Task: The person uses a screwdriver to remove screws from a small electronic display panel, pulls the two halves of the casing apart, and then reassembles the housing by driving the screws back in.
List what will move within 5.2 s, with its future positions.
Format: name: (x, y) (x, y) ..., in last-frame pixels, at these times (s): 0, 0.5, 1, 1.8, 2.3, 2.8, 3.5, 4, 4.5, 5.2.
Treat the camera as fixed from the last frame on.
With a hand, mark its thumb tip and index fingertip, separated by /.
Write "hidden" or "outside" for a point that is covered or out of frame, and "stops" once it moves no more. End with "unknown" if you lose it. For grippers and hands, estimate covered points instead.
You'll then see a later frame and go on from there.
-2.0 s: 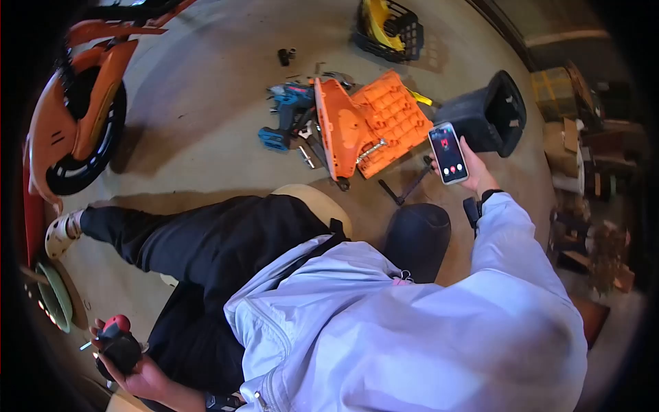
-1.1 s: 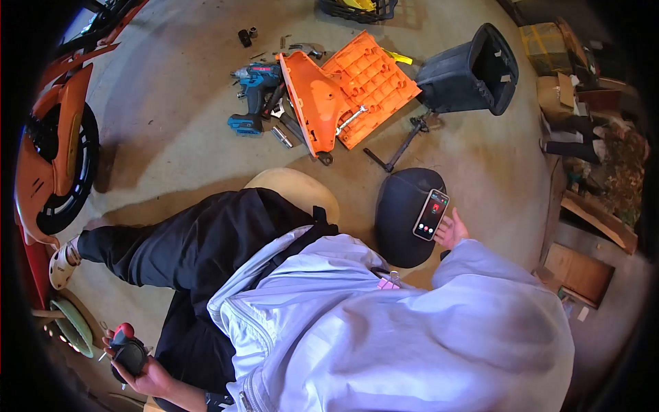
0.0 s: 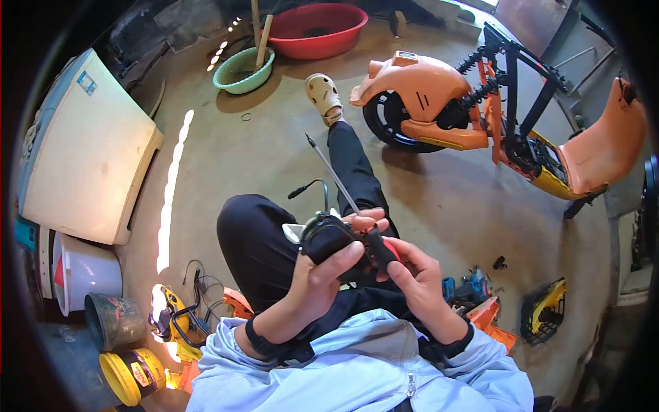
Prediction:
black oval display panel: (329, 242) (251, 211) (327, 176) (353, 146) (356, 136) (356, 132) (357, 135) (363, 138) (361, 144) (366, 147)
red and black screwdriver: (358, 214) (494, 163) (427, 145) (451, 168) (449, 167) (443, 166) (429, 165) (429, 169) (425, 162) (431, 170)
left hand: (356, 249)/(372, 221) (218, 198)/(257, 164) (283, 140)/(342, 141) (352, 128)/(351, 123) (349, 122)/(334, 110) (358, 124)/(330, 107) (376, 159)/(341, 98) (379, 160)/(351, 103) (375, 164)/(350, 106) (377, 168)/(359, 107)
right hand: (389, 264)/(383, 239) (532, 236)/(506, 195) (513, 158)/(490, 149) (516, 157)/(506, 155) (507, 162)/(497, 156) (501, 155)/(496, 150) (488, 143)/(479, 149) (491, 140)/(472, 144) (480, 135)/(472, 135) (485, 142)/(471, 153)

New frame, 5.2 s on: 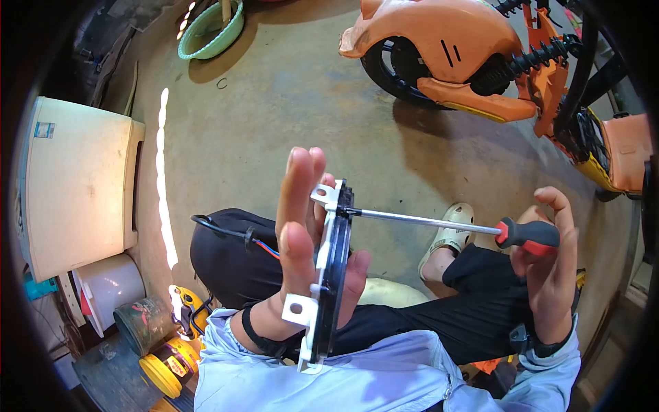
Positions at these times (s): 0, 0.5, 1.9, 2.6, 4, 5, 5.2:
black oval display panel: (329, 273) (326, 277) (320, 274) (318, 275) (308, 272) (311, 275) (310, 280)
red and black screwdriver: (465, 227) (468, 226) (465, 230) (465, 230) (443, 250) (448, 252) (448, 256)
left hand: (367, 253)/(282, 232) (351, 293)/(296, 202) (363, 254)/(284, 219) (352, 248)/(278, 230) (334, 248)/(278, 216) (343, 252)/(251, 237) (345, 265)/(265, 253)
right hand: (571, 230)/(535, 194) (580, 231)/(549, 187) (569, 247)/(539, 194) (580, 241)/(539, 206) (530, 282)/(484, 248) (484, 298)/(502, 239) (516, 287)/(484, 244)

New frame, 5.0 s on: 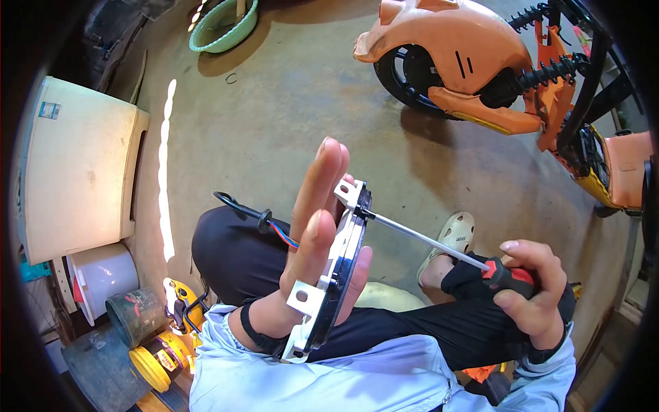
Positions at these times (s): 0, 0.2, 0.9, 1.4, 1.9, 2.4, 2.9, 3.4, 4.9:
black oval display panel: (335, 270) (336, 274) (336, 271) (345, 271) (279, 228) (284, 228) (279, 226) (275, 230) (309, 250)
red and black screwdriver: (458, 255) (458, 258) (459, 255) (458, 256) (478, 222) (426, 209) (418, 209) (422, 204) (467, 251)
small screw: hidden hidden hidden hidden (401, 211) (401, 211) (397, 212) (386, 206) (368, 238)
left hand: (360, 250)/(291, 224) (365, 263)/(305, 242) (368, 254)/(321, 228) (358, 245)/(344, 212) (322, 215)/(270, 151) (272, 218)/(299, 174) (270, 217)/(299, 178) (284, 221)/(295, 188) (316, 232)/(353, 220)
right hand: (491, 301)/(509, 244) (523, 289)/(491, 249) (510, 286)/(509, 235) (517, 276)/(498, 249) (504, 265)/(509, 230) (431, 211)/(436, 201) (423, 211)/(429, 204) (431, 206)/(439, 196) (544, 276)/(529, 246)

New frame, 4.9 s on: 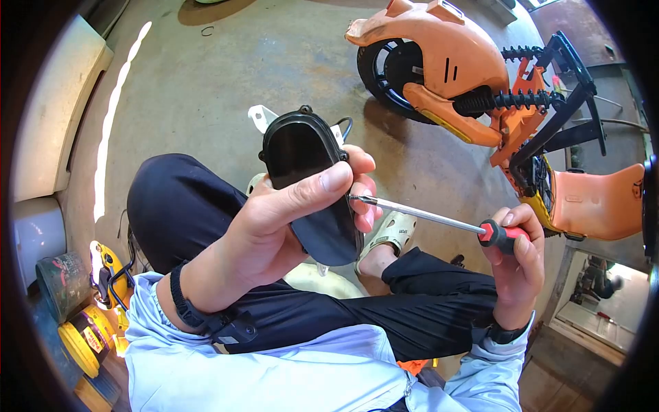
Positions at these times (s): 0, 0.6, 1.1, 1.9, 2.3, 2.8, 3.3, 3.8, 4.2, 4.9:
black oval display panel: (311, 187) (301, 173) (300, 169) (283, 162) (285, 162) (275, 132) (291, 132) (313, 160) (339, 181) (347, 230)
red and black screwdriver: (451, 221) (450, 213) (443, 211) (431, 209) (432, 205) (455, 199) (464, 207) (461, 207) (462, 209) (438, 202)
small screw: (352, 197) hidden hidden hidden hidden (354, 128) (363, 126) (358, 127) (356, 129) (327, 151)
left hand: (332, 163)/(364, 162) (329, 161)/(345, 134) (328, 152)/(333, 128) (312, 140)/(307, 115) (320, 146)/(313, 115) (228, 97)/(270, 60) (314, 129)/(257, 48) (362, 183)/(241, 49) (367, 205)/(270, 77) (358, 232)/(397, 287)
right hand: (527, 244)/(507, 222) (524, 241)/(507, 221) (507, 248)/(502, 223) (477, 263)/(488, 232) (491, 248)/(486, 223) (516, 250)/(512, 224) (514, 261)/(520, 234) (513, 266)/(519, 236) (511, 266)/(518, 236) (538, 218)/(502, 201)

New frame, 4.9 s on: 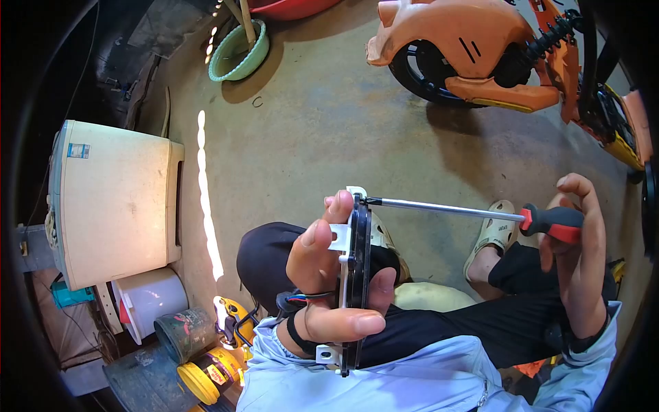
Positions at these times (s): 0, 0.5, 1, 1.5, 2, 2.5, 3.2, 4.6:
left hand: (384, 273)/(370, 325) (383, 268)/(371, 322) (384, 272)/(377, 331) (373, 279)/(332, 287) (385, 272)/(373, 323) (386, 269)/(377, 321) (383, 266)/(371, 307) (380, 267)/(361, 295)
right hand: (593, 199)/(556, 186) (578, 221)/(548, 181) (594, 211)/(557, 172) (589, 202)/(556, 175) (589, 212)/(551, 189) (583, 210)/(548, 185) (585, 209)/(551, 184) (591, 206)/(558, 179)

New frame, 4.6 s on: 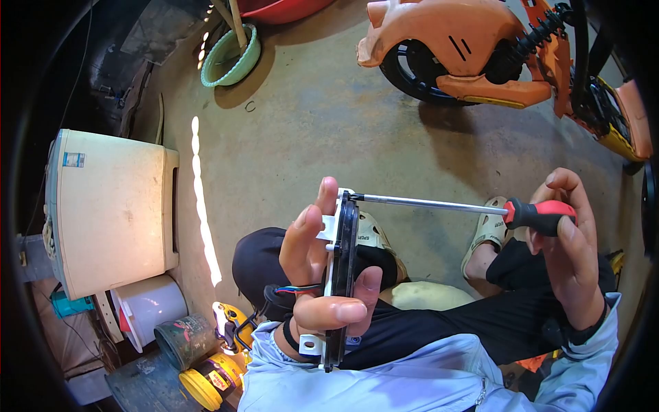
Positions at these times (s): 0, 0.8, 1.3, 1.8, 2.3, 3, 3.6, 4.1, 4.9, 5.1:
black oval display panel: (340, 280) (323, 268) (323, 261) (329, 257) (339, 245) (355, 224) (359, 230) (334, 249) (327, 252) (327, 254)
red and black screwdriver: (472, 207) (469, 214) (466, 214) (470, 221) (490, 223) (572, 275) (571, 271) (578, 286) hidden hidden
small screw: (349, 197) (345, 185) (350, 182) (360, 183) hidden hidden hidden hidden hidden hidden
left hand: (374, 268)/(354, 297) (368, 259)/(336, 275) (367, 260)/(335, 270) (371, 256)/(342, 252) (362, 244)/(337, 227) (362, 233)/(327, 186) (360, 238)/(333, 189) (356, 254)/(333, 199) (358, 257)/(339, 205) (358, 258)/(338, 208)
right hand: (586, 199)/(552, 173) (555, 261)/(539, 197) (560, 227)/(516, 220) (531, 260)/(519, 220) (521, 256)/(533, 218) (554, 320)/(583, 323) (564, 304)/(596, 306) (560, 304)/(598, 259) unknown

